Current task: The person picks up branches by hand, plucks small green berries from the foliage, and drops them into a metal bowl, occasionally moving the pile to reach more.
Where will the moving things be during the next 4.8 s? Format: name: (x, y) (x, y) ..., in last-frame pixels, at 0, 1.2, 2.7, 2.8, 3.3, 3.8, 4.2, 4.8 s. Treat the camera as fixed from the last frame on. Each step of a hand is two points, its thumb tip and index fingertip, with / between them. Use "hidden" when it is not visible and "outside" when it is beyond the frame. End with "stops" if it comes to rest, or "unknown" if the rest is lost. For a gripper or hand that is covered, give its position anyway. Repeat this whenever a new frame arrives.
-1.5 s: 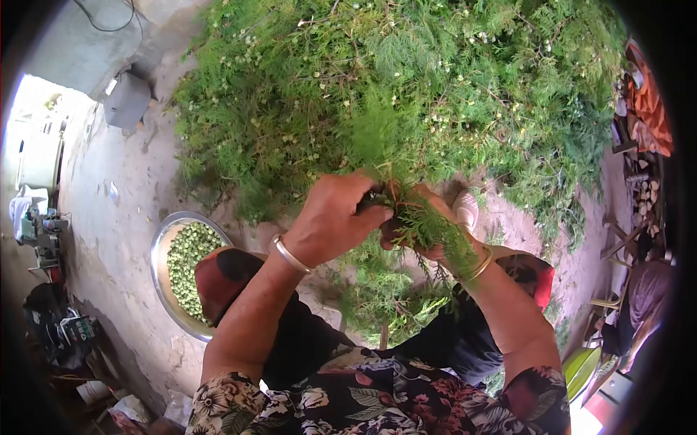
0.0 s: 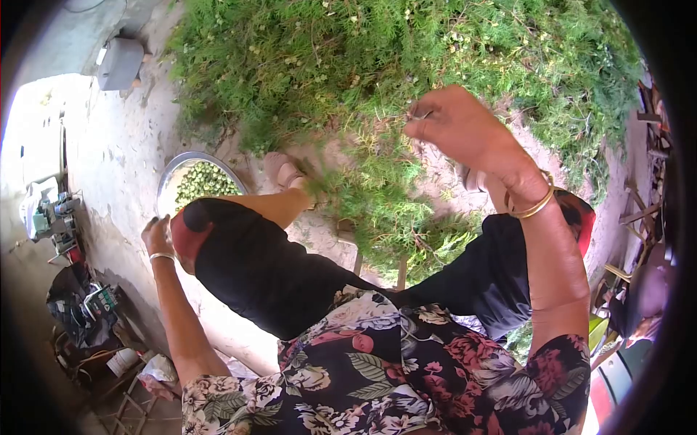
left hand: (162, 214)/(157, 212) (369, 176)/(369, 176) (320, 130)/(320, 130) (308, 131)/(306, 130) (321, 133)/(320, 134) (406, 107)/(408, 108) (409, 119)/(409, 130) (327, 128)/(323, 130)
right hand: (410, 122)/(426, 123) (471, 91)/(473, 88) (420, 187)/(411, 172) (420, 182)/(411, 165) (418, 175)/(409, 156) (419, 116)/(433, 105) (437, 128)/(441, 125) (433, 182)/(425, 172)

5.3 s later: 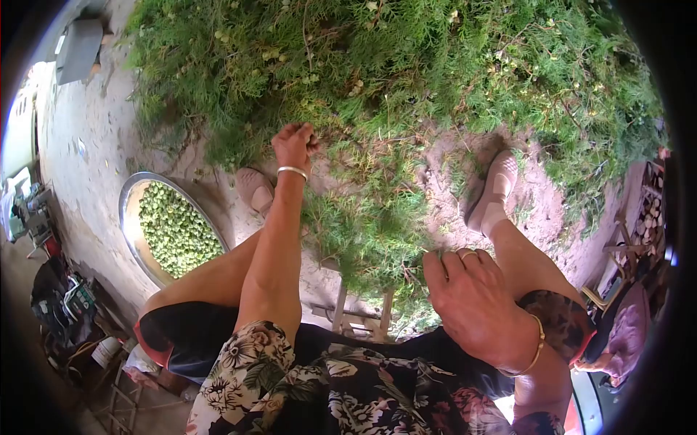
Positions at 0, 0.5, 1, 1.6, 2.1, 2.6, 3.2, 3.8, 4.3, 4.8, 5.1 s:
forked cypress branch with green berries: hidden hidden (411, 150) (577, 268) (624, 277) (597, 256) (546, 233) (623, 282) (568, 266) (539, 220) (529, 211)
handful of green berries: hidden hidden hidden hidden (557, 322) (504, 296) (488, 265) (493, 259) (473, 309) (443, 311) (441, 342)
left hand: (309, 124)/(310, 124) (311, 104)/(303, 99) (371, 166)/(388, 135) (553, 345)/(583, 314) (575, 316)/(600, 266) (553, 213)/(560, 231) (482, 109)/(559, 165) (517, 149)/(547, 201) (549, 265)/(548, 238) (514, 258)/(523, 234) (520, 288)/(527, 264)
right hand: (453, 294)/(442, 262) (458, 286)/(447, 253) (471, 235)/(482, 222) (591, 186)/(564, 198) unknown

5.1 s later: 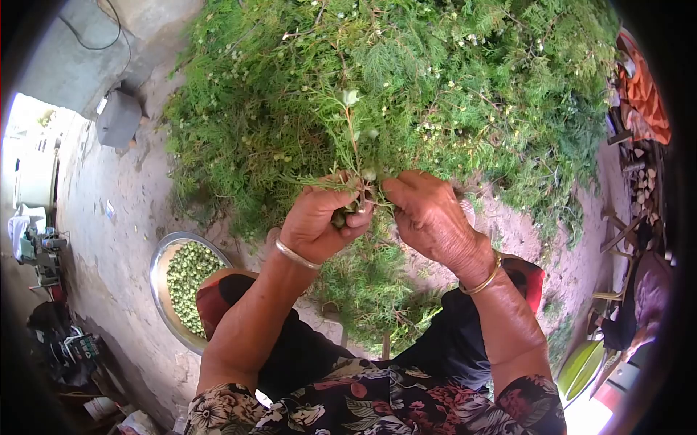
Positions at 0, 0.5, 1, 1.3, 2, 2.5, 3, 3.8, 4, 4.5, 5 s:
forked cypress branch with green berries: (355, 165) (346, 157) (392, 160) (384, 160) (392, 161) (407, 174) (409, 176) (400, 160) (391, 169) (393, 192) (398, 199)
handful of green berries: (342, 216) (329, 203) (316, 191) (309, 184) (292, 180) hidden hidden (345, 218) hidden hidden hidden
left hand: (352, 181)/(363, 181) (352, 173)/(360, 166) (352, 188)/(356, 178) (317, 144)/(323, 154) (293, 152)/(297, 141) (368, 200)/(366, 204) (377, 193)/(374, 199) (354, 190)/(370, 184) (378, 184)/(378, 177) (390, 191)/(387, 188) (388, 197)/(388, 192)
right hand: (401, 210)/(392, 195) (371, 202)/(373, 191) (397, 175)/(394, 166) (411, 177)/(407, 167) (426, 177)/(425, 175) (429, 174)/(428, 170) (426, 177)/(424, 175) (424, 169)/(421, 165) (404, 184)/(403, 172) (407, 197)/(397, 187) (411, 202)/(400, 196)

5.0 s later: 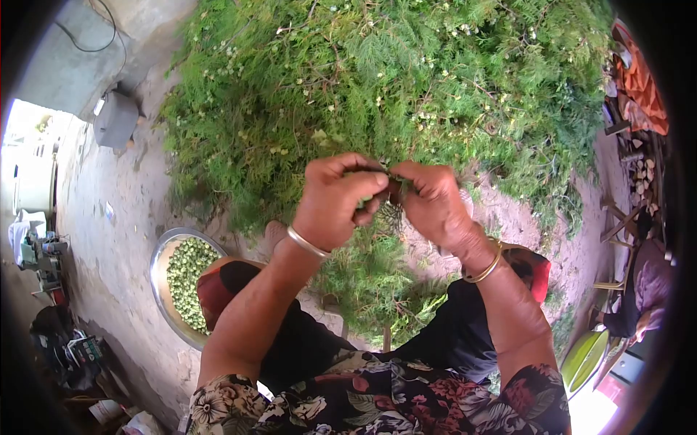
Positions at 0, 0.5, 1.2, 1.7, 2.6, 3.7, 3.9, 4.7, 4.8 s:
forked cypress branch with green berries: (392, 183) (391, 207) (368, 342) (341, 364) (340, 385) (360, 387) (366, 392) (359, 379) (359, 378)
left hand: (382, 180)/(382, 175) (143, 268)/(144, 256) (155, 324)/(137, 319) (314, 405)/(313, 383) (353, 388)/(353, 381) (357, 395)/(358, 395) (360, 398)/(369, 393) (338, 366)/(342, 366) (346, 362)/(350, 359)
right hand: (405, 185)/(394, 179) (421, 209)/(413, 205) (392, 365)/(390, 358) (350, 393)/(350, 383) (348, 374)/(354, 368) (377, 386)/(376, 364) (389, 392)/(378, 374) (376, 380)/(371, 362) (360, 382)/(362, 364)

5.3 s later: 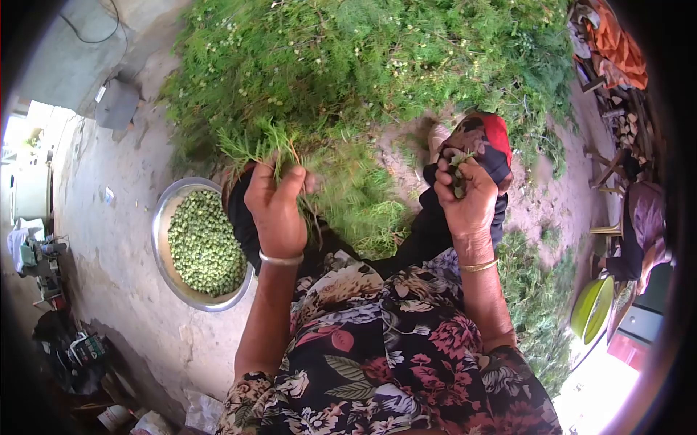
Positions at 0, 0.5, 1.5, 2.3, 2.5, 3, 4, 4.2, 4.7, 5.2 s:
left hand: (308, 172)/(308, 155) (377, 179)/(379, 192) (372, 202)/(370, 202) (344, 187)/(368, 193) (324, 190)/(336, 200) (151, 228)/(143, 228) (367, 180)/(345, 169) (412, 227)/(413, 218) (375, 144)/(372, 140) (370, 123)/(369, 122)
right hand: (461, 162)/(450, 156) (392, 189)/(399, 180) (405, 180)/(396, 189) (342, 224)/(342, 212) (319, 243)/(321, 222) (417, 155)/(417, 157) (399, 52)/(400, 58) (407, 52)/(408, 59) (435, 53)/(437, 58) (426, 53)/(433, 62)

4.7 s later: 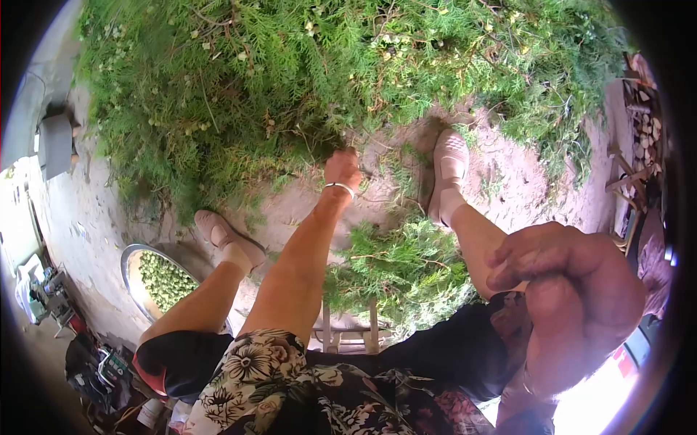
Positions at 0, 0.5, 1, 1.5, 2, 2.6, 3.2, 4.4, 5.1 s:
left hand: (354, 164)/(351, 156) (345, 135)/(343, 132) (340, 195)/(342, 192) (341, 133)/(336, 128) (320, 157)/(313, 143) (357, 249)/(370, 236) (331, 189)/(327, 189) (276, 175)/(280, 174) (274, 187)/(271, 189)
right hand: (546, 277)/(538, 263) (518, 300)/(520, 268) (505, 302)/(500, 282) (509, 296)/(510, 263) (467, 321)/(476, 292) (428, 326)/(452, 291) (446, 324)/(465, 290) (339, 320)/(342, 319) (343, 307)/(338, 295)

